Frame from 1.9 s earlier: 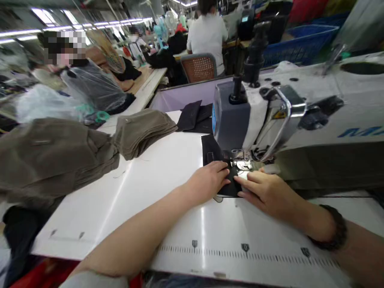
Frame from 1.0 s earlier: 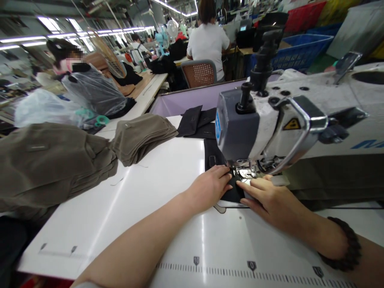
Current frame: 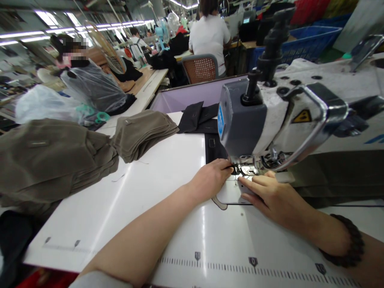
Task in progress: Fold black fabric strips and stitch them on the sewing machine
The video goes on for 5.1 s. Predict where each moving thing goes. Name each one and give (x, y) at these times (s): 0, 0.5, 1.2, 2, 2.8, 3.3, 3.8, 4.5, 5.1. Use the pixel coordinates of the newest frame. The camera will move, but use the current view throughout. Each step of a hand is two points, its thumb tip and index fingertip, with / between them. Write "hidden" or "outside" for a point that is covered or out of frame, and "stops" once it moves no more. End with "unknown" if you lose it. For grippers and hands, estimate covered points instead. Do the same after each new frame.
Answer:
black fabric strip: (216, 150) (215, 149) (201, 189) (204, 176) (200, 162) (209, 137) (211, 141) stops
black fabric strip: hidden hidden hidden hidden (308, 188) (300, 220) (290, 264) (219, 224) (218, 221)
left hand: (232, 174)/(232, 175) (232, 173)/(232, 171) (242, 205)/(237, 197) (234, 196)/(237, 191) (231, 176)/(232, 176) (220, 164)/(222, 161) (248, 281)/(255, 278) (178, 227)/(171, 196) (181, 225)/(189, 215)
right hand: (245, 193)/(238, 181) (245, 193)/(238, 181) (250, 200)/(243, 195) (247, 199)/(241, 190) (306, 162)/(308, 168) unknown

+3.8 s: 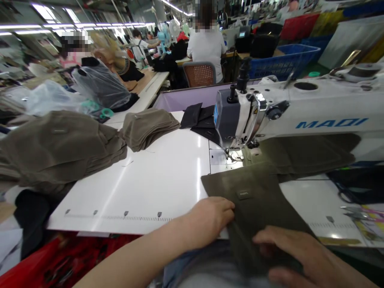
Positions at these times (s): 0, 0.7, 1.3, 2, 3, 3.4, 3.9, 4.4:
black fabric strip: (258, 210) (212, 191) (212, 190) (210, 190) (215, 192) stops
left hand: (230, 222)/(235, 223) (182, 194)/(176, 174) (184, 192)/(190, 187) (184, 192)/(189, 187) (183, 196)/(188, 187) (183, 189)/(188, 183) (218, 204)/(208, 178) (195, 196)/(201, 185)
right hand: (275, 273)/(257, 235) (245, 192)/(248, 177) (242, 192)/(240, 191) (241, 190)/(238, 189) unknown

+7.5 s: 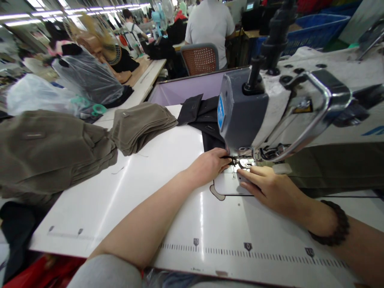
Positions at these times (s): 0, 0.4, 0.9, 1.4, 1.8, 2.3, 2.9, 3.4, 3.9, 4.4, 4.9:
black fabric strip: (214, 144) (214, 144) (214, 143) (202, 181) (203, 176) (199, 161) (195, 155) (202, 177) (224, 181) (222, 162) (222, 160)
left hand: (231, 165)/(231, 165) (231, 165)/(231, 165) (231, 166)/(231, 166) (233, 202)/(237, 193) (231, 196)/(237, 188) (230, 174)/(233, 169) (225, 166)/(229, 160) (188, 163)/(186, 133) (233, 188)/(231, 168) (235, 172)/(234, 156) (234, 170)/(234, 155)
right hand: (245, 183)/(238, 174) (243, 183)/(238, 175) (244, 182)/(238, 176) (249, 203)/(244, 197) (247, 198)/(244, 193) (242, 184)/(238, 174) (243, 183)/(239, 173) (246, 185)/(240, 177) (248, 200)/(241, 193) (246, 189)/(238, 179) (246, 187)/(239, 178)

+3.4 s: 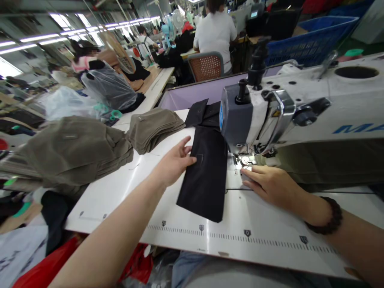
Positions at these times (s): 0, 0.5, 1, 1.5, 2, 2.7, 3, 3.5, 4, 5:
black fabric strip: (206, 172) (226, 176) (224, 160) (224, 158) (221, 152) (216, 143) (216, 142) (210, 150) (206, 177) (202, 159)
left hand: (194, 159)/(192, 134) (234, 183)/(233, 165) (236, 169)/(235, 155) (235, 167)/(235, 154) (236, 178)/(231, 180) (232, 163)/(232, 164) (232, 162)/(231, 164) (236, 178)/(230, 172) (242, 193)/(240, 187) (234, 169)/(236, 168)
right hand: (246, 180)/(240, 174) (246, 191)/(241, 187) (245, 183)/(239, 176) (245, 182)/(239, 175) (245, 185)/(240, 180) (243, 178)/(238, 170) (243, 179)/(238, 170) (246, 181)/(241, 175) (248, 194)/(246, 193) (244, 179)/(241, 173)

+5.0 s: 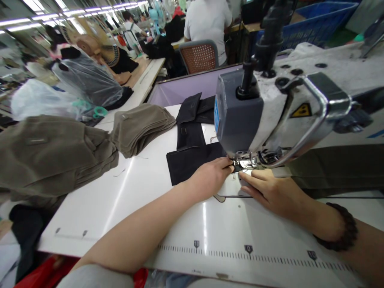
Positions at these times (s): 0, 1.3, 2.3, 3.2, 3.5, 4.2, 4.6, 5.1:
black fabric strip: (197, 163) (210, 103) stops
black fabric strip: hidden (304, 180) hidden (211, 215) (216, 205) (208, 206) (206, 204) (206, 203)
left hand: (233, 174)/(234, 172) (204, 154)/(212, 138) (220, 238)/(236, 216) (178, 242)/(193, 232) (175, 207)/(182, 212) (174, 213)/(180, 200) (173, 210)/(179, 198) (173, 209)/(179, 198)
right hand: (245, 186)/(241, 178) (285, 167)/(290, 176) unknown

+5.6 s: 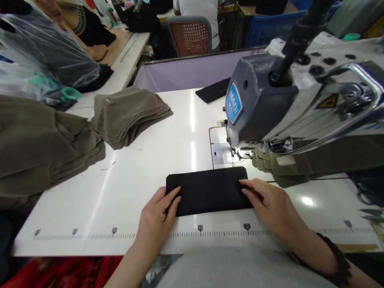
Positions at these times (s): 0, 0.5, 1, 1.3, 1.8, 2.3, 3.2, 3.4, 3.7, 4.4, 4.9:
black fabric strip: (208, 191) (213, 193) (212, 193) (211, 193) (208, 190) (213, 188) (219, 146) (219, 146) (219, 145) (219, 144) (213, 130)
left hand: (177, 197)/(181, 187) (174, 198)/(179, 188) (174, 196)/(178, 188) (189, 199)/(198, 190) (215, 202)/(201, 175) (206, 206)/(210, 190) (232, 168)/(229, 153) (232, 167)/(231, 152) (231, 167)/(229, 152) (233, 171)/(232, 169) (231, 158)/(230, 157)
right hand: (246, 189)/(238, 184) (244, 191)/(240, 183) (241, 191)/(240, 185) (237, 188)/(232, 180) (219, 202)/(208, 185) (223, 199)/(217, 179) (244, 175)/(235, 166) (243, 175)/(235, 165) (243, 175)/(235, 165) (245, 179)/(237, 171) (242, 173)/(236, 163)

